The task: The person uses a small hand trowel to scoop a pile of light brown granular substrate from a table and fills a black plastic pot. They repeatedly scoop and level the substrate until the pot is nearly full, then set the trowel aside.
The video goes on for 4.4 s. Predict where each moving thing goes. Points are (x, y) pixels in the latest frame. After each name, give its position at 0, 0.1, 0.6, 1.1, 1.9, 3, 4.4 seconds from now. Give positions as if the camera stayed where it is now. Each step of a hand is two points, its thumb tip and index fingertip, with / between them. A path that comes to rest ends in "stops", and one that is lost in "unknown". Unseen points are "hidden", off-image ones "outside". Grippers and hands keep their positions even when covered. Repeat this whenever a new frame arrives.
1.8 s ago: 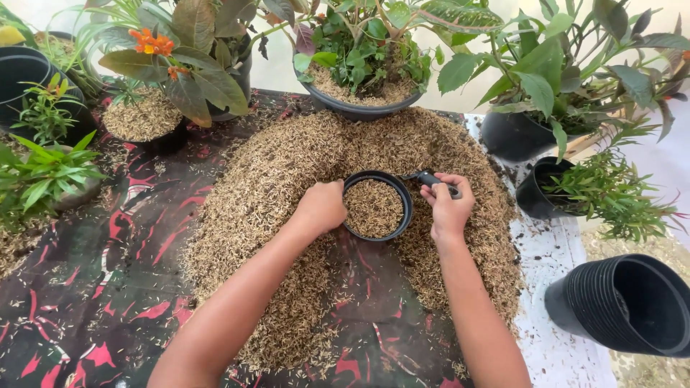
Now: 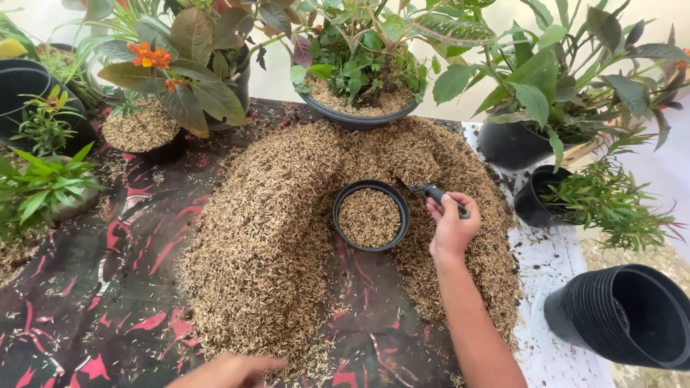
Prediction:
black hand trowel: (425, 189) (433, 191) (398, 229) (387, 235) (436, 199) (372, 162) (418, 154)
left hand: outside/(282, 371) (276, 318)/(289, 293) (338, 227)/(330, 199) (330, 228)/(333, 193) (336, 218)/(334, 201) stops
right hand: (445, 197)/(449, 196) (453, 201)/(458, 200) (417, 245)/(419, 239) (404, 262)/(406, 258) (445, 247)/(444, 220) (371, 164)/(372, 166) (414, 157)/(412, 159)

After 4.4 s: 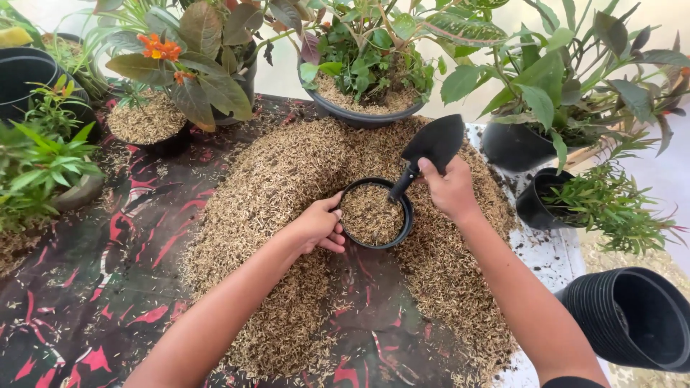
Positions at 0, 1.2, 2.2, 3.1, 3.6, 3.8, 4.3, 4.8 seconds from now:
black hand trowel: (424, 154) (411, 199) (378, 203) (376, 169) (388, 147) (380, 169) (376, 182) (394, 181)
right hand: (420, 156)/(417, 158) (406, 196)/(400, 199) (376, 204)/(370, 203) (374, 174)/(373, 180) (385, 151)/(382, 159) (382, 177)/(384, 185) (377, 186)/(379, 200) (394, 186)/(393, 192)

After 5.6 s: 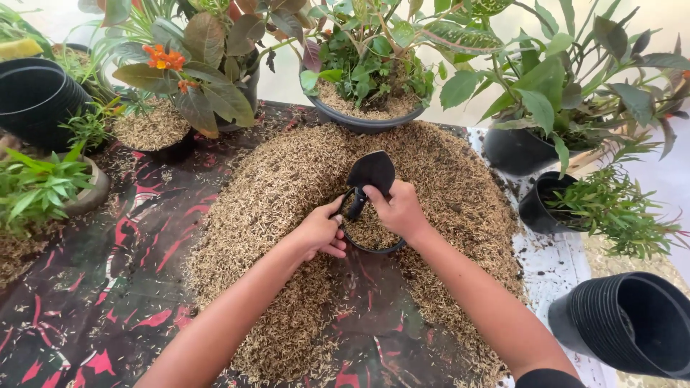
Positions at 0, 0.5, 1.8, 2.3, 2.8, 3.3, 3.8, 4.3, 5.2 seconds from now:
black hand trowel: (367, 182) (376, 165) (386, 189) (384, 202) (417, 200) (410, 195) (420, 186) (427, 169) (384, 167)
left hand: (339, 216)/(340, 198) (340, 214)/(341, 198) (340, 216)/(341, 200) (341, 215)/(341, 199) (341, 215)/(341, 199) (340, 216)/(341, 199) (348, 223)/(332, 202) (376, 256)/(336, 217) (375, 254)/(339, 212)
right hand: (368, 187)/(370, 197) (375, 171)/(378, 181) (384, 190)/(378, 199) (382, 201)/(378, 204) (415, 199)/(408, 208) (410, 197)/(408, 206) (419, 194)/(419, 210) (425, 174)/(420, 185) (383, 169)/(384, 180)

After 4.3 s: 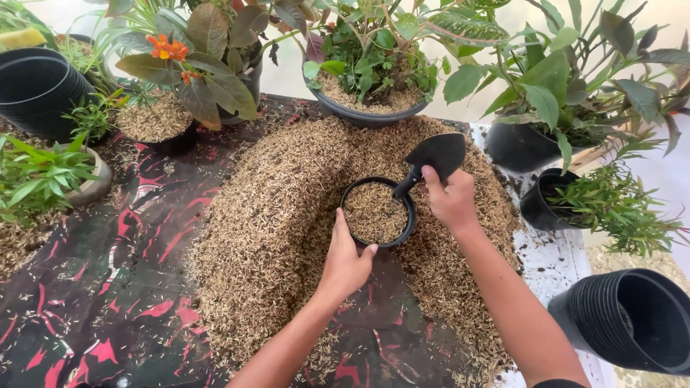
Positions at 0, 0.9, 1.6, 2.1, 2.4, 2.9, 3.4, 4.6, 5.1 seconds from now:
black hand trowel: (428, 163) (384, 161) (361, 186) (377, 202) (393, 208) (417, 179) (391, 173) (455, 151) (455, 167)
right hand: (425, 169)/(421, 179) (384, 162)/(384, 174) (362, 185)/(361, 192) (376, 205)/(372, 206) (393, 211)/(388, 213) (410, 186)/(407, 202) (387, 177)/(387, 192) (455, 159)/(449, 166) (442, 174)/(454, 160)

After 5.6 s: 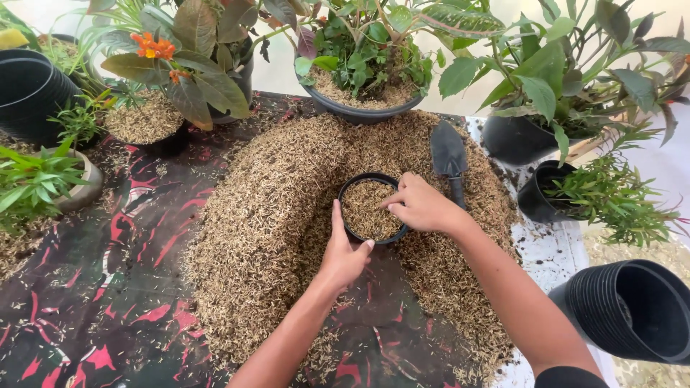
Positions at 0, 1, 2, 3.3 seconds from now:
right hand: (391, 208)/(383, 210) (375, 211)/(378, 221) (365, 204)/(379, 202) (374, 201)/(375, 204)

